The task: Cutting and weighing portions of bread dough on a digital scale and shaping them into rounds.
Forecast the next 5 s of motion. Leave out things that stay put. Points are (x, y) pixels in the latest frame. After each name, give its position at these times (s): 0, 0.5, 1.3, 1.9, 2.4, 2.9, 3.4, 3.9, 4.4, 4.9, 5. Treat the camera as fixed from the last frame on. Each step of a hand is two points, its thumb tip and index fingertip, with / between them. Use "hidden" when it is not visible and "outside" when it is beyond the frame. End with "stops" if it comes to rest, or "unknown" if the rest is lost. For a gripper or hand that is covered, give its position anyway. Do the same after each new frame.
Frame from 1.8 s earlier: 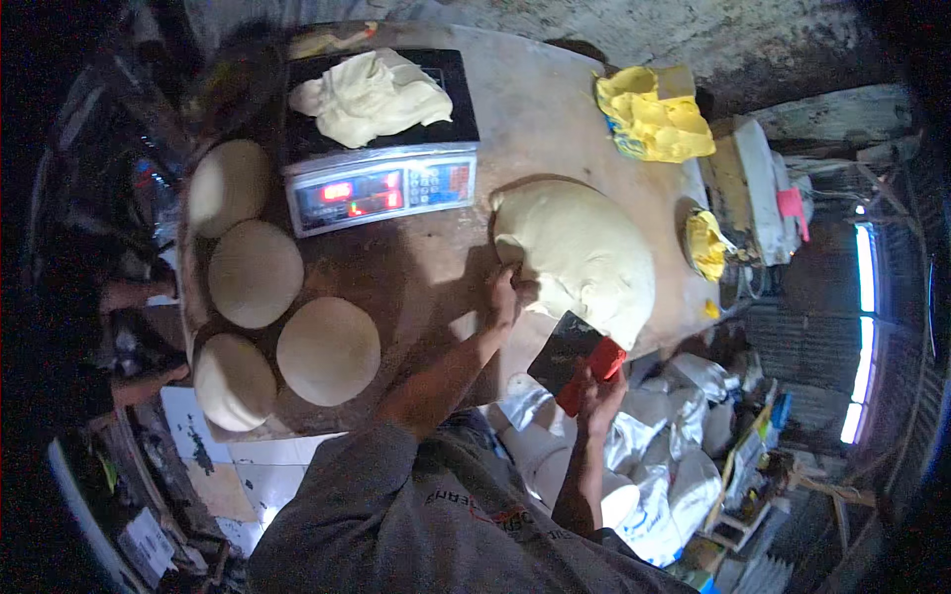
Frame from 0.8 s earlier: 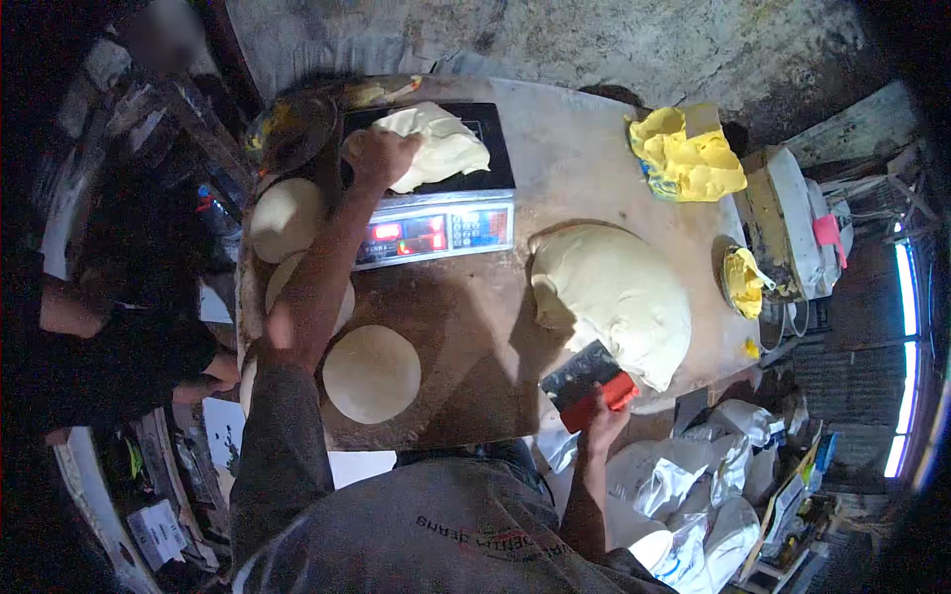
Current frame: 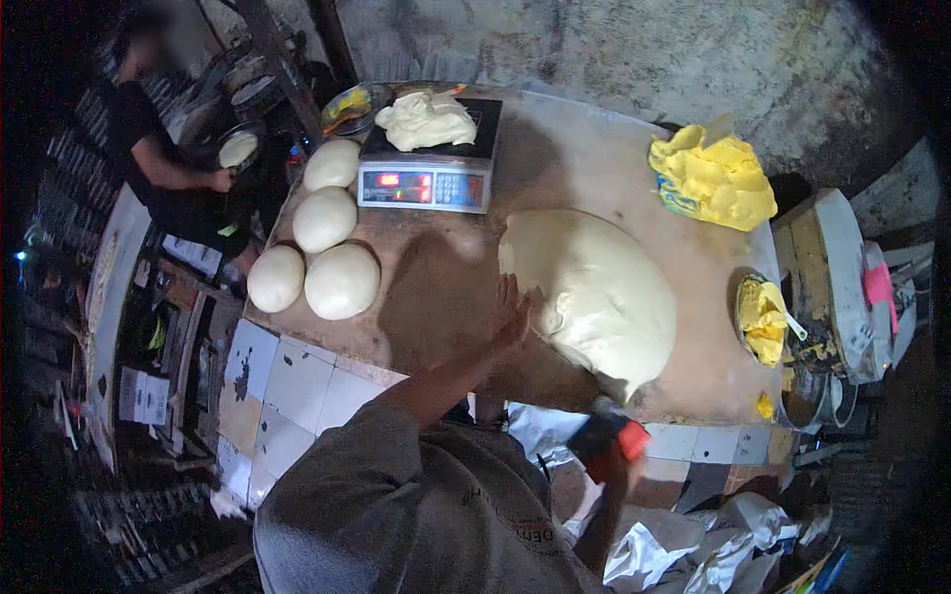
dough scraper with red handle: (608, 441) (461, 306) (474, 330) (474, 330) (486, 325) (570, 368) (557, 314) (506, 311) (514, 281) (549, 364) (533, 326)
portion of bread dough: (426, 120) (426, 120) (469, 92) (543, 166) (517, 160) stops
portion of bread dough: hidden hidden hidden hidden hidden hidden hidden (459, 330) (445, 288) (477, 313) (458, 323)
left hand: (530, 295)/(511, 277) (375, 236)/(378, 232) (411, 156)/(405, 151) (430, 208)/(437, 206) (461, 266)/(451, 246) (514, 300)/(532, 239) (538, 268)/(547, 249) (433, 335)/(441, 325) (428, 299)/(432, 246) (495, 303)/(491, 293) (466, 323)/(469, 310)
right hand: (615, 439)/(618, 434) (446, 295)/(455, 277) (509, 84)/(506, 74) (550, 174)/(572, 166) (462, 312)/(473, 295) (585, 368)/(578, 355) (565, 327)/(588, 313) (509, 318)/(526, 309) (520, 289)/(535, 290) (553, 372)/(559, 371) (532, 341)/(547, 337)

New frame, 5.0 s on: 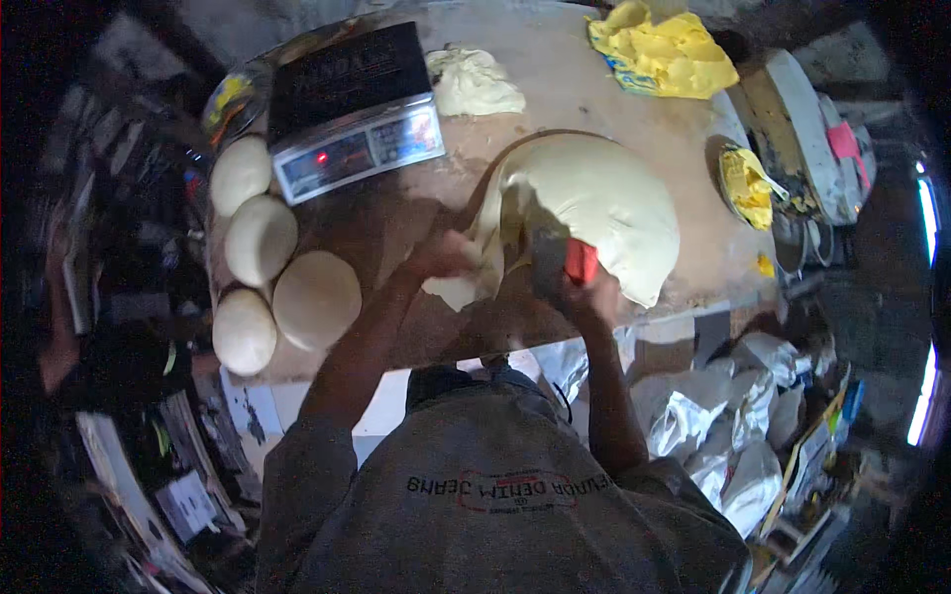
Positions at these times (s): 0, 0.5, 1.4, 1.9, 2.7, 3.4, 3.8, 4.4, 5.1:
dough scraper with red handle: (565, 264) (465, 236) (549, 287) (585, 322) (665, 381) (442, 180) (435, 183) (609, 317) (705, 356)
portion of bread dough: (464, 275) (418, 292) (318, 86) stops
small piece of dough: hidden hidden hidden hidden hidden (438, 284) (218, 43) hidden hidden
left hand: (479, 277)/(472, 259) (399, 313)/(391, 289) (323, 35)/(289, 17) (499, 180)/(460, 169) (491, 153)/(483, 156) (428, 263)/(435, 258) (260, 51)/(242, 48) (499, 220)/(473, 204) (505, 196)/(510, 195)
right hand: (563, 278)/(576, 268) (482, 238)/(490, 228) (546, 302)/(563, 302) (588, 326)/(594, 314) (670, 385)/(675, 369) (458, 197)/(464, 193) (455, 196)/(459, 192) (610, 326)/(629, 312) (703, 356)/(712, 352)

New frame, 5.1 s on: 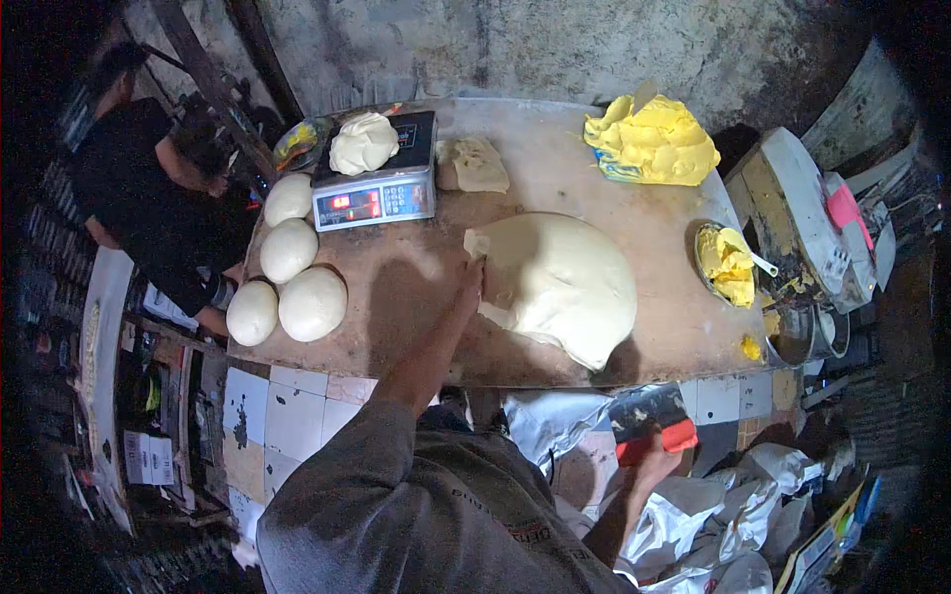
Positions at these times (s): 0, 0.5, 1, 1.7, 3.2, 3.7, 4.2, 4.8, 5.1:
dough scraper with red handle: (652, 423) (490, 327) (434, 252) (625, 393) (317, 157) (394, 167) (684, 483) (614, 315) (606, 308)
small piece of dough: hidden (452, 318) (213, 177) hidden hidden hidden hidden hidden hidden
left hand: (479, 258)/(487, 260) (440, 324)/(448, 318) (246, 154)/(234, 160) (489, 272)/(480, 258) (325, 180)/(325, 177) (331, 206)/(337, 195) (543, 301)/(537, 281) (484, 364)/(488, 348) (351, 282)/(354, 276)
right hand: (652, 425)/(665, 423) (487, 335)/(501, 322) (447, 264)/(462, 254) (623, 391)/(641, 390) (339, 170)/(344, 162) (430, 170)/(439, 171) (699, 477)/(705, 484) (637, 312)/(645, 312) (610, 292)/(634, 285)

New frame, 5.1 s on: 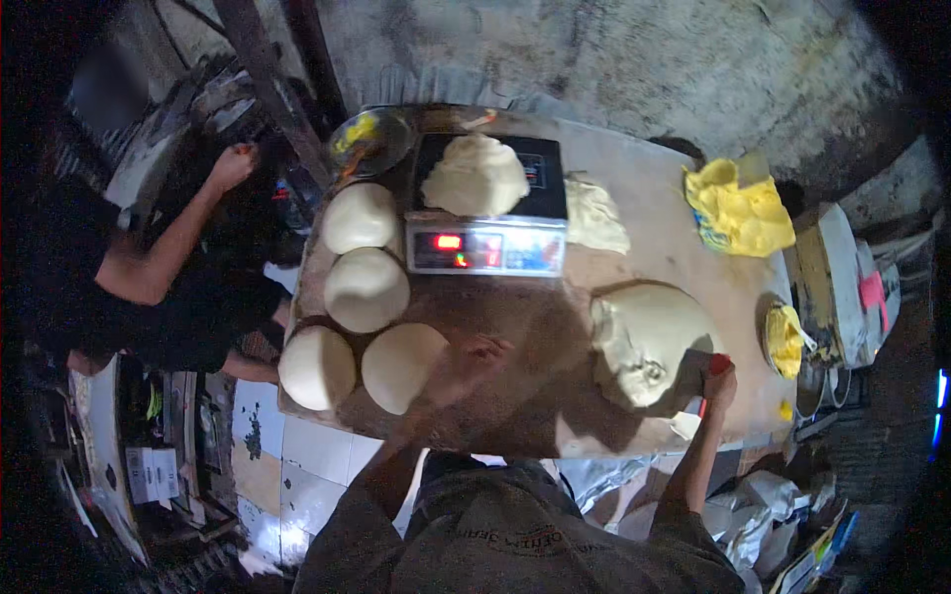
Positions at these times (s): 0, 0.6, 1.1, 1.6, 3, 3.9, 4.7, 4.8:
portion of bread dough: (475, 175) (473, 170) (583, 160) (538, 378) (518, 344) (539, 369) (505, 339) (520, 335)
left hand: (495, 366)/(499, 358) (388, 258)/(392, 262) (465, 222)/(456, 210) (524, 427)/(541, 396) (537, 339)/(536, 317) (503, 369)/(506, 361) (515, 317)/(514, 302) (531, 324)/(531, 302)
right hand: (704, 366)/(722, 361) (428, 185)/(451, 159) (636, 160)/(613, 131) (526, 441)/(521, 418) (530, 355)/(549, 345) (535, 389)/(556, 353) (544, 321)/(537, 307) (547, 303)/(544, 295)

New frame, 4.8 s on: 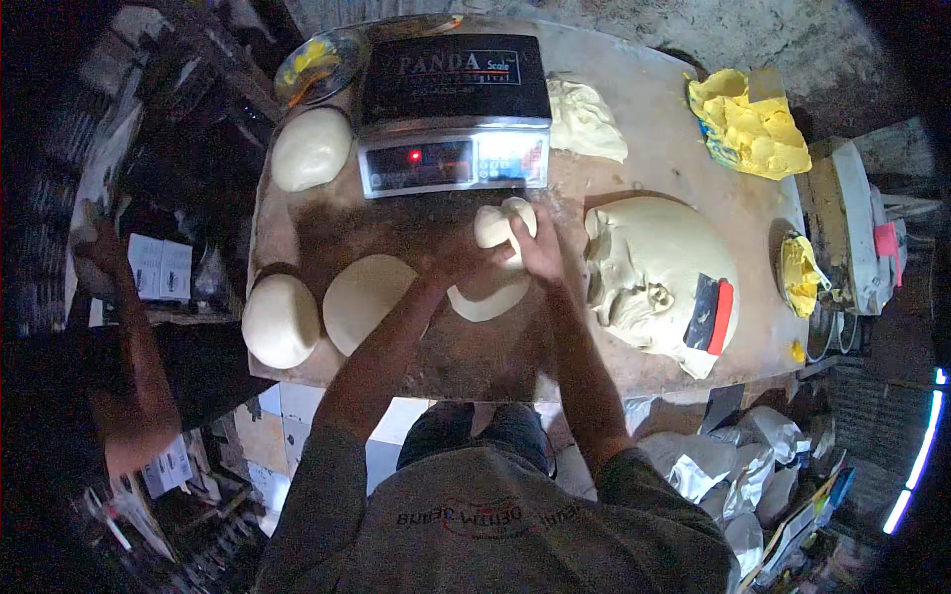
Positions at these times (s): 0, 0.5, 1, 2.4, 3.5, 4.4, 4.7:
portion of bread dough: (493, 261) (491, 399) (498, 307) (512, 325) (492, 272) (514, 338) (530, 327)
left hand: (506, 247)/(504, 220) (491, 354)/(496, 353) (466, 250)/(482, 262) (484, 319)/(475, 309) (455, 233)/(459, 214) (432, 329)/(434, 317) (490, 308)/(475, 296)
right hand: (522, 220)/(519, 211) (517, 369)/(511, 355) (498, 314)/(509, 273) (491, 297)/(487, 284) (499, 224)/(494, 227) (560, 306)/(573, 289) (502, 302)/(493, 280)

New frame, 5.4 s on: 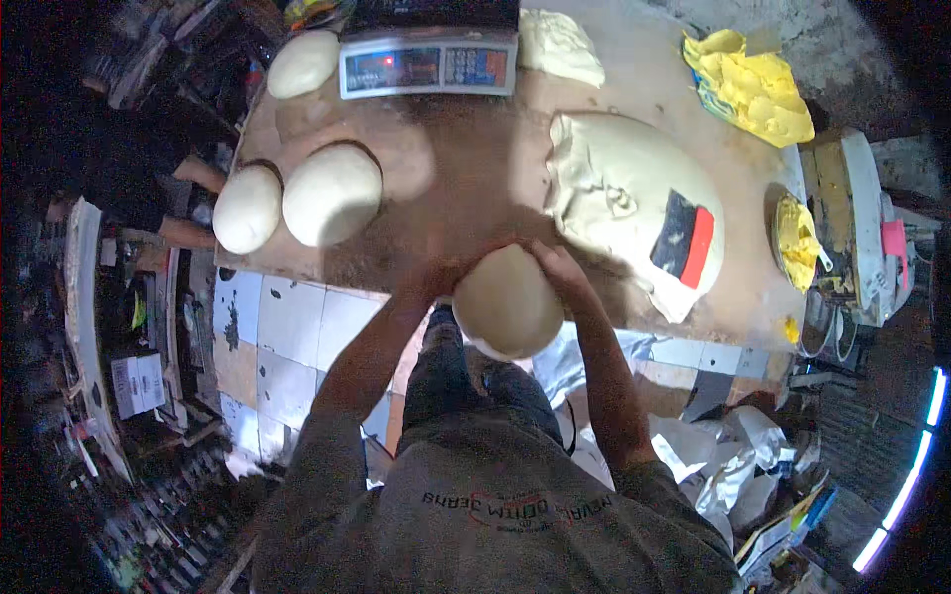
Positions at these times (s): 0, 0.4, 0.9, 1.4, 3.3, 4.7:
portion of bread dough: (560, 48) (560, 48) (560, 48) (560, 48) (560, 48) (473, 242)
portion of bread dough: (508, 301) (479, 203) (467, 240) (491, 238) (662, 98) (662, 98)
left hand: (484, 258)/(480, 239) (485, 124)/(473, 108) (480, 177)/(478, 179) (430, 232)/(418, 218) (481, 95)/(471, 85) (451, 227)/(460, 200)
right hand: (529, 244)/(523, 250) (495, 134)/(508, 134) (488, 189)/(481, 185) (452, 174)/(439, 169) (603, 69)/(621, 52) (469, 304)/(469, 278)

